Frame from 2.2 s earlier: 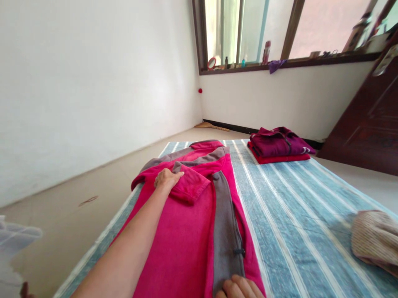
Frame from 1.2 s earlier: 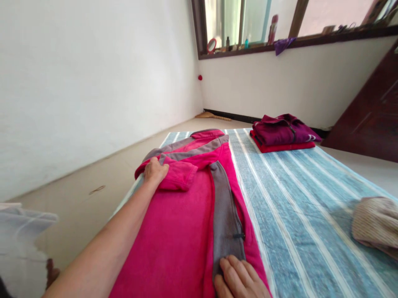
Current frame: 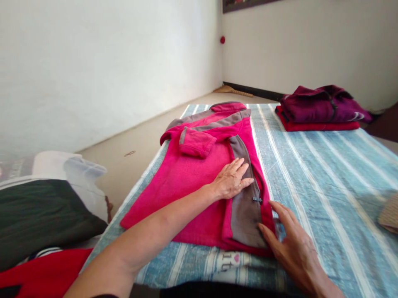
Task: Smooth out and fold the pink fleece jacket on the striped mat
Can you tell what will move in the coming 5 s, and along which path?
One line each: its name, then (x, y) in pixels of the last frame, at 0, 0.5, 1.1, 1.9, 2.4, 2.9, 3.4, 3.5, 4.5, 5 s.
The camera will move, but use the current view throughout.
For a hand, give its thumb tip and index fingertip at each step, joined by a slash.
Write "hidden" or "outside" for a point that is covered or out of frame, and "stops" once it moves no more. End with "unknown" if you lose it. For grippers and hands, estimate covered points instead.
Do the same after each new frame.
left hand: (252, 182)/(247, 166) (224, 210)/(229, 195) (223, 214)/(229, 198) (222, 229)/(229, 205) (220, 228)/(228, 204) (219, 221)/(228, 201) (231, 160)/(229, 159) (233, 155)/(230, 156) (250, 151)/(250, 148) unknown
right hand: (263, 224)/(267, 203) (247, 252)/(240, 234) (249, 249)/(241, 235) (252, 249)/(241, 236) (251, 249)/(241, 236) (248, 247)/(240, 233) (250, 236)/(244, 231) (253, 236)/(247, 230) (250, 236)/(250, 235) (254, 236)/(248, 234)

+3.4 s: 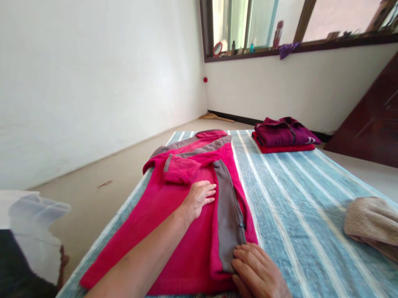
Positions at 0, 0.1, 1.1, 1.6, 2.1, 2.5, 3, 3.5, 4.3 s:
pink fleece jacket with gray panels: (184, 202) (184, 200) (194, 197) (193, 198) (192, 199) (191, 202) (190, 200) (193, 191) (196, 186)
left hand: (216, 186)/(215, 185) (218, 181)/(216, 183) (234, 175)/(234, 173) unknown
right hand: (238, 271)/(232, 266) (240, 270)/(235, 264) (239, 271)/(239, 270) (243, 271)/(237, 269) (246, 277)/(239, 274) (244, 284)/(238, 276) (225, 234)/(221, 217) (221, 233)/(221, 224) (217, 237)/(218, 230)

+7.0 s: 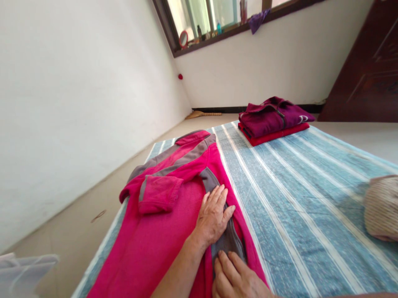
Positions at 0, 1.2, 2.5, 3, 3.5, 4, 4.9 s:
pink fleece jacket with gray panels: (177, 212) (175, 225) (175, 243) (158, 237) (167, 239) (172, 234) (178, 235)
left hand: (232, 207)/(229, 190) (235, 210)/(231, 193) outside outside (194, 285)/(198, 273) (204, 274)/(207, 265) (191, 274)/(192, 254)
right hand: (208, 293)/(207, 279) outside/(214, 288) unknown

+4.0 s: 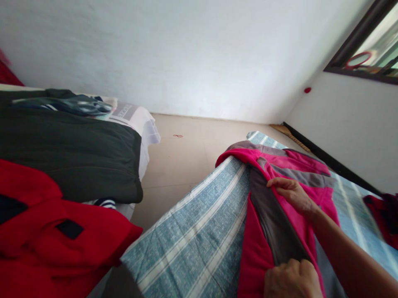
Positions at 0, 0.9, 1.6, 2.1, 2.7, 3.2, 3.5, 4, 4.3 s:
pink fleece jacket with gray panels: (287, 220) (287, 225) (292, 230) (295, 233) (314, 233) (301, 222) (301, 222) stops
left hand: (323, 293)/(311, 282) (295, 269)/(289, 251) (290, 270)/(284, 251) (291, 275)/(287, 261) (345, 277)/(328, 266) (359, 254)/(347, 249) (352, 251)/(342, 246) (349, 249)/(335, 243) (346, 248)/(336, 245)
right hand: (274, 190)/(268, 189) (344, 276)/(323, 267) outside outside (380, 280)/(328, 250) (368, 256)/(342, 238) (359, 258)/(337, 244) (358, 258)/(333, 242) (356, 258)/(332, 243)

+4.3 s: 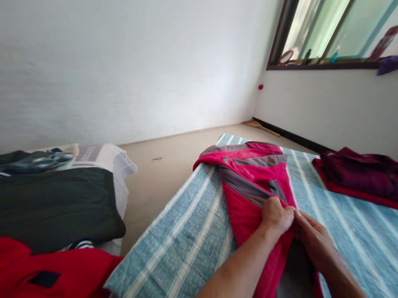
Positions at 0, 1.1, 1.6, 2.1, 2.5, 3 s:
pink fleece jacket with gray panels: (259, 202) (275, 212) (246, 210) (247, 208) (250, 205) (252, 201)
left hand: (291, 209)/(288, 209) (253, 203)/(244, 190) unknown
right hand: (292, 213)/(283, 209) (331, 234)/(325, 226) (312, 270)/(306, 255) (313, 281)/(304, 267) (314, 282)/(304, 267) (320, 235)/(310, 231)

